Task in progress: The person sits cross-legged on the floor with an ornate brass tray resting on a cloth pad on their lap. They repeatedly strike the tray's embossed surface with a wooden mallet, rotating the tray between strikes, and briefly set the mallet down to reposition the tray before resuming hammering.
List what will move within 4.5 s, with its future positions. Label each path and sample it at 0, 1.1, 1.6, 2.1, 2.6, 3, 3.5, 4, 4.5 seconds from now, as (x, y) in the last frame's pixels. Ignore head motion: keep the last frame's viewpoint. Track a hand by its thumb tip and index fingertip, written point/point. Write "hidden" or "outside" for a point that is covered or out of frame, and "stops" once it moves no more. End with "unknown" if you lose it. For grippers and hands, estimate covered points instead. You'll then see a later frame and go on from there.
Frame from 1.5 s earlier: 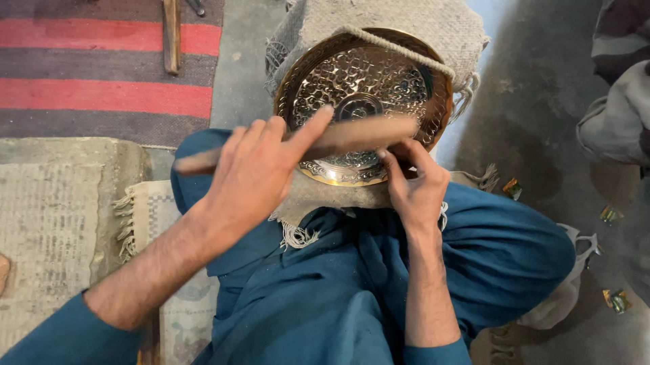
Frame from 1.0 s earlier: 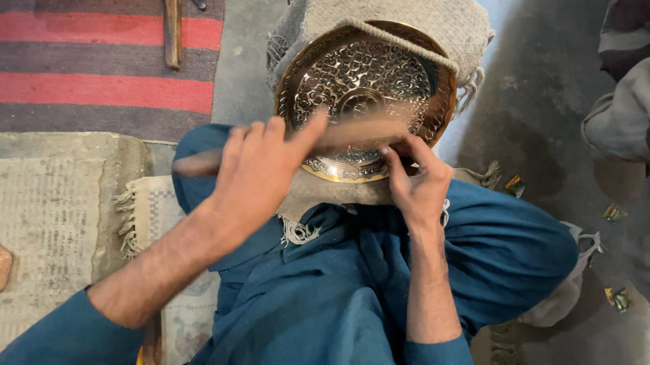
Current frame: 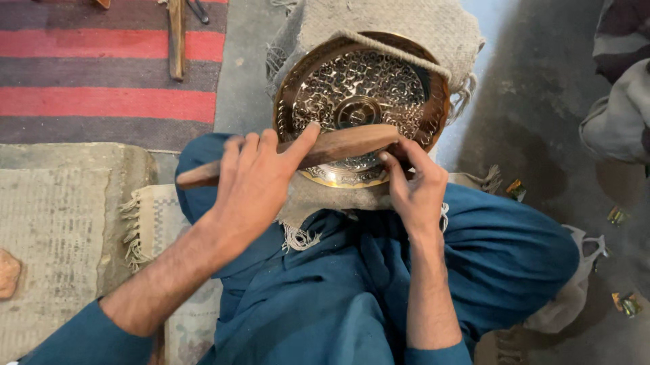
wooden mallet stick: (288, 156) (310, 142) (318, 139) (291, 153) (309, 141) (311, 138) (323, 108) (276, 248) (286, 246)
small metal chisel: (395, 151) (398, 145) (398, 145) (398, 147) (398, 144) (397, 143) (397, 143) (490, 164) (473, 107)
left hand: (277, 163)/(316, 114) (292, 172)/(312, 112) (288, 164)/(317, 115) (286, 165)/(316, 117) (288, 169)/(313, 114) (289, 168)/(314, 110) (290, 147)/(321, 88) (266, 266)/(295, 228) (275, 168)/(266, 159)
right hand: (387, 155)/(396, 136) (386, 152)/(397, 136) (388, 151)/(398, 136) (387, 151)/(394, 137) (389, 152)/(397, 134) (390, 151)/(398, 133) (389, 151)/(400, 135) (486, 162)/(493, 157) (457, 106)/(461, 86)

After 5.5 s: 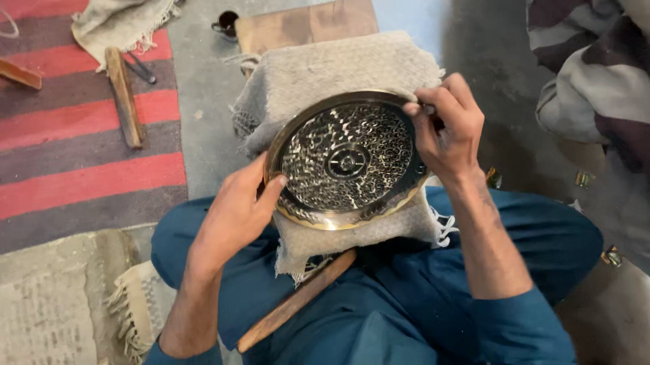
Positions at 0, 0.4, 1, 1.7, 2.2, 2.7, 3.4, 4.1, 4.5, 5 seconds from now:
wooden mallet stick: (298, 300) (298, 300) (298, 300) (298, 300) (318, 293) (269, 302) (292, 191) (303, 188) (281, 194) (300, 186)
small metal chisel: (431, 114) (421, 102) (394, 96) (475, 181) (408, 203) (376, 196) (377, 191) (378, 193) (378, 198) (376, 193)
left hand: (285, 177)/(290, 147) (332, 102)/(332, 79) (366, 94)/(327, 83) (286, 134)/(277, 101) (319, 320)/(320, 281) (252, 323)/(277, 283) (283, 212)/(322, 154) (285, 197)/(334, 156) (286, 200)/(329, 158) (279, 199)/(327, 158)
right hand: (412, 99)/(420, 98) (402, 93)/(412, 89) (374, 89)/(395, 82) (469, 179)/(467, 170) (407, 206)/(411, 192) (367, 202)/(372, 187) (367, 199)/(376, 185) (367, 200)/(373, 188) stops

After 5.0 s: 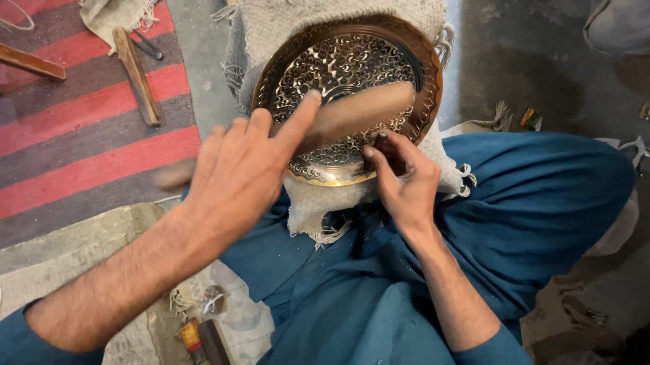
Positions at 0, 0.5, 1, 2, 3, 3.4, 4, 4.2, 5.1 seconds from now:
wooden mallet stick: (287, 136) (264, 146) (295, 149) (291, 140) (284, 137) (277, 141) (302, 134) (276, 158) (297, 142)
left hand: (269, 152)/(313, 102) (276, 154)/(314, 95) (278, 183)/(303, 110) (278, 162)/(307, 101) (267, 160)/(306, 105) (274, 151)/(313, 94) (287, 169)/(299, 97) (282, 168)/(311, 100) (279, 161)/(309, 103)
right hand: (370, 151)/(374, 138) (373, 148)/(383, 134) stops

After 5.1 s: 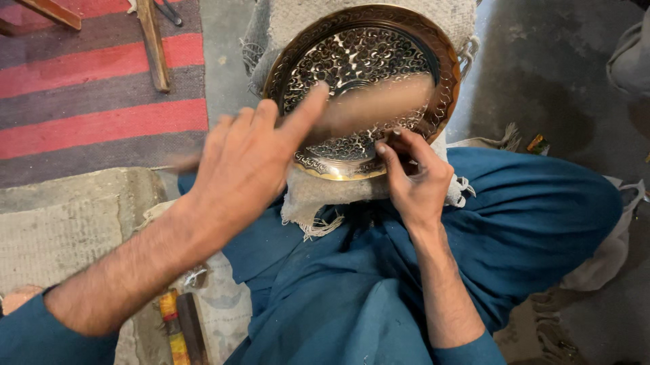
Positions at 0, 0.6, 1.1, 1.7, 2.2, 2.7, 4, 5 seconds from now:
wooden mallet stick: (303, 126) (273, 138) (266, 139) (291, 135) (275, 144) (270, 146) (300, 130) (295, 135)
left hand: (281, 144)/(320, 91) (274, 142)/(327, 93) (267, 148)/(314, 96) (284, 158)/(314, 92) (280, 151)/(320, 95) (274, 152)/(313, 99) (287, 161)/(306, 89) (287, 154)/(314, 96)

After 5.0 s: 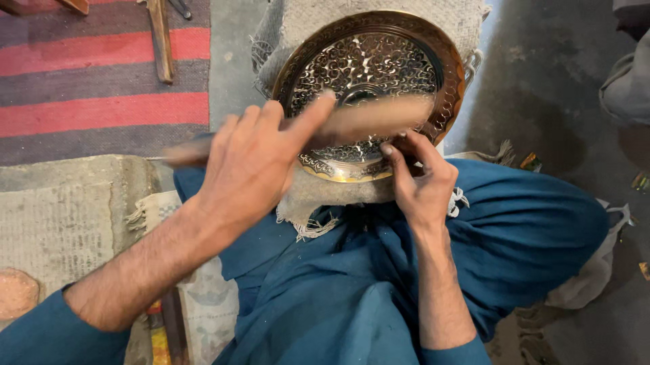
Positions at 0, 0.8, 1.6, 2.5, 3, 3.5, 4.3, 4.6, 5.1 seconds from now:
wooden mallet stick: (300, 131) (308, 126) (297, 141) (297, 140) (286, 147) (305, 137) (308, 150) (330, 130) (319, 140)
left hand: (290, 150)/(322, 94) (290, 148)/(327, 85) (289, 160)/(318, 104) (290, 157)/(322, 103) (287, 156)/(324, 102) (290, 157)/(325, 95) (296, 177)/(313, 116) (306, 168)/(325, 97) (297, 160)/(334, 109)

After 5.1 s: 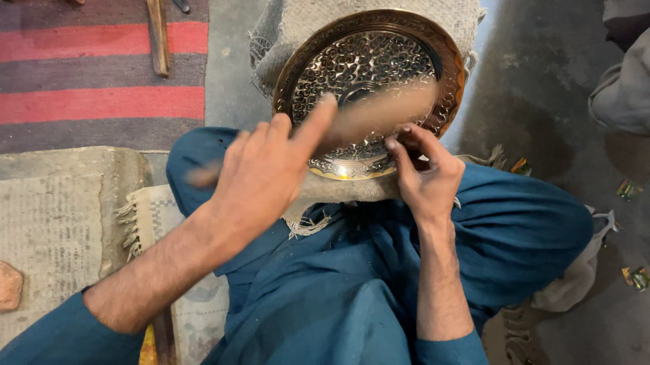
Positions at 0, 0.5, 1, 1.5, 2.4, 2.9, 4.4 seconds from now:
wooden mallet stick: (315, 134) (302, 136) (313, 128) (300, 136) (319, 143) (322, 134) (303, 139)
left hand: (292, 153)/(330, 103) (296, 152)/(332, 96) (293, 149)/(329, 96) (296, 153)/(333, 93) (302, 172)/(329, 104) (291, 159)/(327, 99) (294, 157)/(329, 98)

